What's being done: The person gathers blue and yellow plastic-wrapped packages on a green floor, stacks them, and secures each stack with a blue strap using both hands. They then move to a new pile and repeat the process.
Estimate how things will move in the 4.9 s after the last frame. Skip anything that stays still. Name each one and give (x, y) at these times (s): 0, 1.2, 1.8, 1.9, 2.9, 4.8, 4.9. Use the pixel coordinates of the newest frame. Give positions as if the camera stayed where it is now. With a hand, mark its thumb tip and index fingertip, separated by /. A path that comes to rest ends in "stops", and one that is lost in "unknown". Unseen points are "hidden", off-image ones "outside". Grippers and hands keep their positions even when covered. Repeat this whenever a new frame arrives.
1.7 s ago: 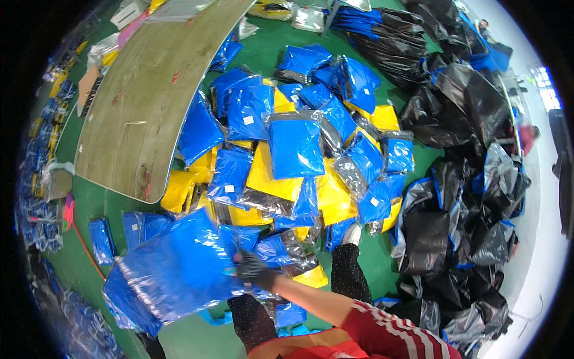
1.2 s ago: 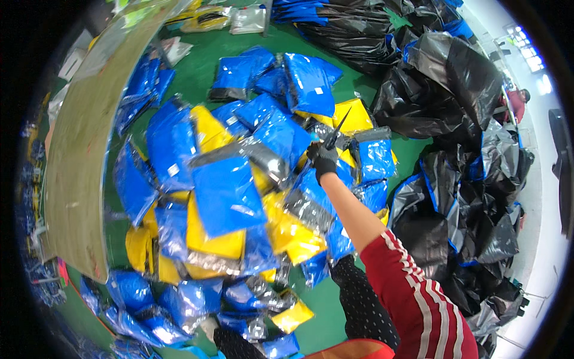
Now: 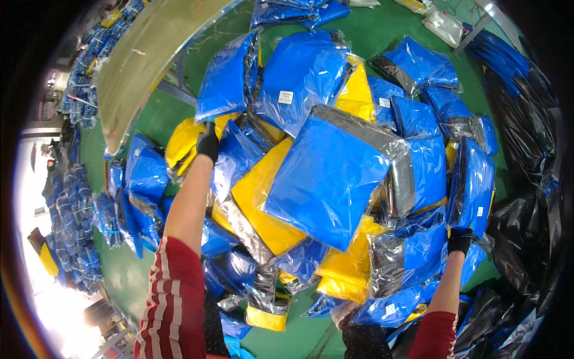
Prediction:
blue wrapped package: (226, 79) (110, 245) (114, 180) (114, 180) (114, 180) hidden hidden
blue wrapped package: (471, 188) (132, 225) (118, 179) (118, 179) (118, 179) hidden hidden
black scissors: hidden hidden (131, 334) (135, 339) (163, 342) (241, 337) (238, 356)
left hand: (214, 139)/(212, 124) (88, 254)/(92, 247) (113, 282)/(115, 282) (114, 283)/(116, 281) (122, 282)/(125, 279) (162, 243)/(165, 234) (163, 252)/(166, 244)
right hand: (462, 226)/(458, 222) (122, 271)/(126, 267) (123, 329)/(129, 327) (128, 335)/(135, 332) (155, 339)/(156, 340) (234, 334)/(240, 337) (236, 355)/(242, 355)

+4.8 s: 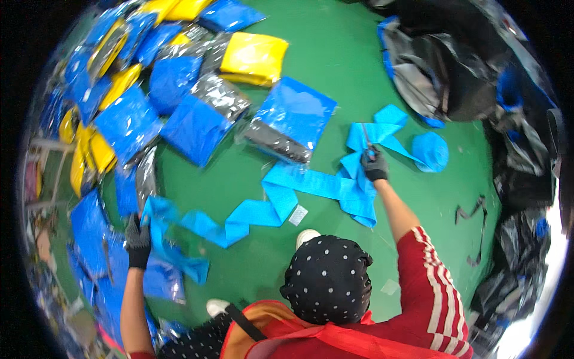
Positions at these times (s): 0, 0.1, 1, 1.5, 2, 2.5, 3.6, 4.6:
black scissors: (370, 146) (411, 150) (379, 171) (338, 195) (402, 110) (360, 103) (355, 105) (355, 105)
light blue strap: (283, 184) (279, 187) (266, 217) (256, 221) (260, 218) (274, 199) stops
blue and gray package: (205, 118) (205, 118) (205, 118) (205, 118) (205, 118) (204, 121) (247, 200) (259, 221)
yellow and gray package: (247, 57) (247, 57) (247, 57) (247, 57) (247, 57) (247, 57) (247, 57) (256, 123)
left hand: (144, 220)/(137, 214) (145, 213)/(139, 207) (182, 225)/(174, 212) (148, 248)/(142, 245) (134, 272)/(123, 267) (197, 159)/(190, 159) (216, 219)/(196, 211) (233, 176)/(226, 171)
right hand: (364, 157)/(372, 151) (407, 150)/(404, 142) (381, 179)/(382, 174) (347, 200)/(347, 189) (397, 118)/(396, 114) (363, 107)/(372, 102) (273, 229)/(277, 225) (215, 151)/(208, 121)

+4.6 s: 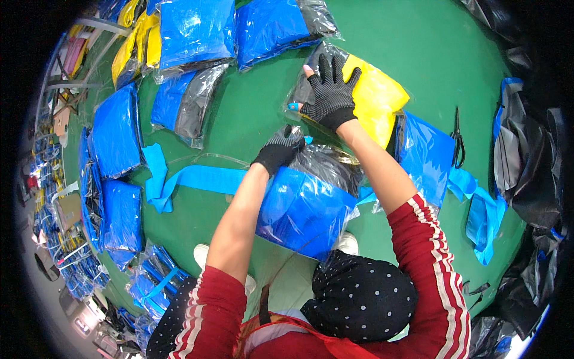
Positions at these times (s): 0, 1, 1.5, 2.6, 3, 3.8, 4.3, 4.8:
blue and gray package: (308, 199) (280, 198) hidden hidden (273, 213) hidden hidden hidden
blue and gray package: (423, 160) (417, 164) (300, 196) (260, 195) (263, 168) stops
yellow and gray package: (359, 97) (351, 97) (351, 97) (351, 97) (351, 95) (410, 39) stops
blue and gray package: (196, 33) (196, 33) (196, 33) (196, 33) (196, 33) (157, 69) (168, 106) (195, 69)
blue and gray package: (187, 102) (187, 102) (187, 102) (187, 102) (187, 102) (158, 96) (160, 129) (201, 165)
left hand: (304, 138)/(297, 127) (298, 204)/(285, 174) (225, 184)/(236, 172) (240, 207)/(236, 211) (232, 205)/(228, 202) (163, 105)/(149, 95) (155, 133)/(174, 129) (147, 94)/(178, 93)
right hand: (299, 101)/(308, 65) (438, 166)/(438, 165) (337, 201)/(344, 188) (282, 199)/(306, 190) (346, 141)/(349, 134) (184, 42)/(199, 44) (168, 86)/(191, 92) (224, 36)/(242, 42)

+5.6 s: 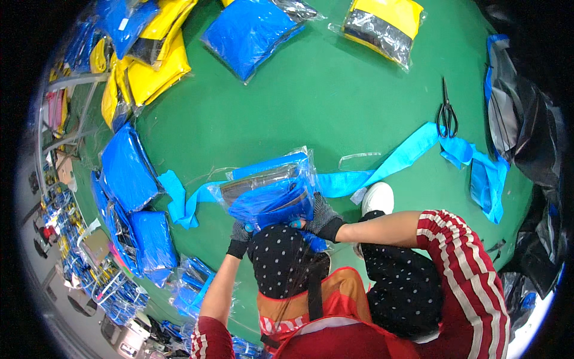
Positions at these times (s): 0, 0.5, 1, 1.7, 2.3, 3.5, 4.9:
blue and gray package: (269, 196) (275, 183) (270, 179) (270, 179) (270, 179) (270, 179) hidden
blue and gray package: (269, 180) (281, 176) hidden hidden hidden hidden hidden
blue and gray package: (256, 31) (256, 31) (256, 31) (269, 26) (222, 39) (252, 240) hidden
blue wrapped package: (126, 22) (126, 22) (126, 22) (140, 34) (192, 103) (235, 167) (271, 184)
left hand: (250, 220)/(249, 211) (249, 186)/(243, 186) (214, 115)/(196, 109) (155, 70)/(149, 72) (192, 100)/(210, 97) (176, 213)/(191, 197) (171, 22)/(178, 23)
right hand: (293, 225)/(304, 188) (293, 167)/(316, 159) (305, 138)/(327, 127) (297, 39)/(308, 44) (245, 105)/(231, 90) (264, 189)/(281, 137) (298, 19)/(296, 20)

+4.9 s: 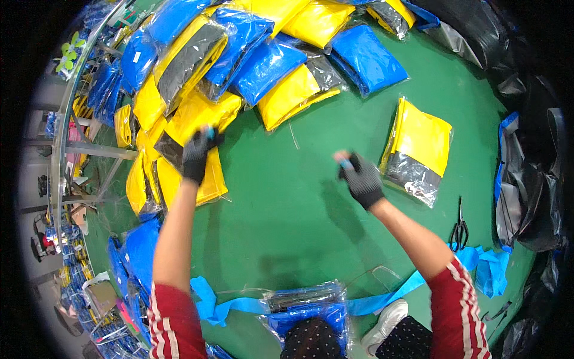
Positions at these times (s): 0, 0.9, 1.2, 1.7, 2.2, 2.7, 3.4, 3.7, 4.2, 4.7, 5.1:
blue and gray package: (235, 49) (235, 49) (235, 49) (235, 49) (235, 49) (296, 163) (326, 212) (318, 204) (283, 292) (306, 352) (322, 344)
blue wrapped package: (368, 58) (368, 58) (368, 58) (368, 58) (368, 58) (368, 57) (375, 247) hidden hidden hidden hidden
left hand: (207, 132)/(215, 133) (332, 245)/(328, 237) (370, 250)/(372, 238) (376, 260)/(372, 257) (359, 250)/(356, 243) (272, 196)/(261, 194) (300, 212)/(296, 201) (286, 208)/(285, 200) (212, 320)/(223, 294) outside/(264, 352) (307, 340)/(288, 312)
right hand: (344, 164)/(340, 160) (344, 222)/(337, 214) (378, 240)/(374, 224) (384, 249)/(375, 232) (355, 244)/(347, 234) (354, 87)/(363, 89) (362, 217)/(374, 198) (335, 193)/(356, 174) (327, 321)/(350, 256) (326, 355)/(345, 324) (327, 355)/(355, 330)

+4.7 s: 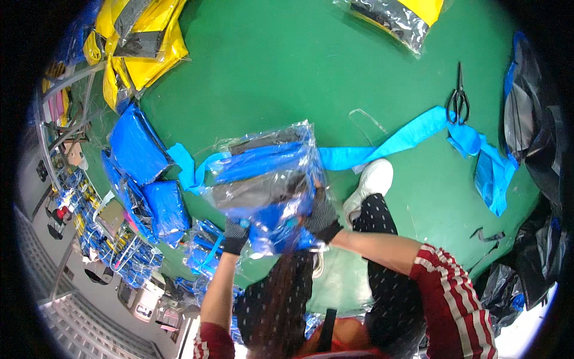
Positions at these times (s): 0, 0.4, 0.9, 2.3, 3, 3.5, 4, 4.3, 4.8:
blue and gray package: (267, 205) (275, 186) (287, 157) (282, 163) stops
blue and gray package: hidden hidden hidden hidden (271, 38) (293, 4) (287, 32) (228, 59) (269, 202)
blue and gray package: outside outside outside outside outside (283, 58) (292, 93) (266, 147) (269, 169)
left hand: (251, 224)/(241, 216) (263, 185)/(241, 149) (282, 162)/(269, 138) (223, 68)/(212, 52) (238, 64)/(237, 50) outside/(264, 8) (248, 26)/(259, 35) (154, 81)/(184, 75) (244, 217)/(234, 203)
right hand: (296, 215)/(316, 176) (300, 216)/(330, 186) (305, 193)/(331, 178) unknown

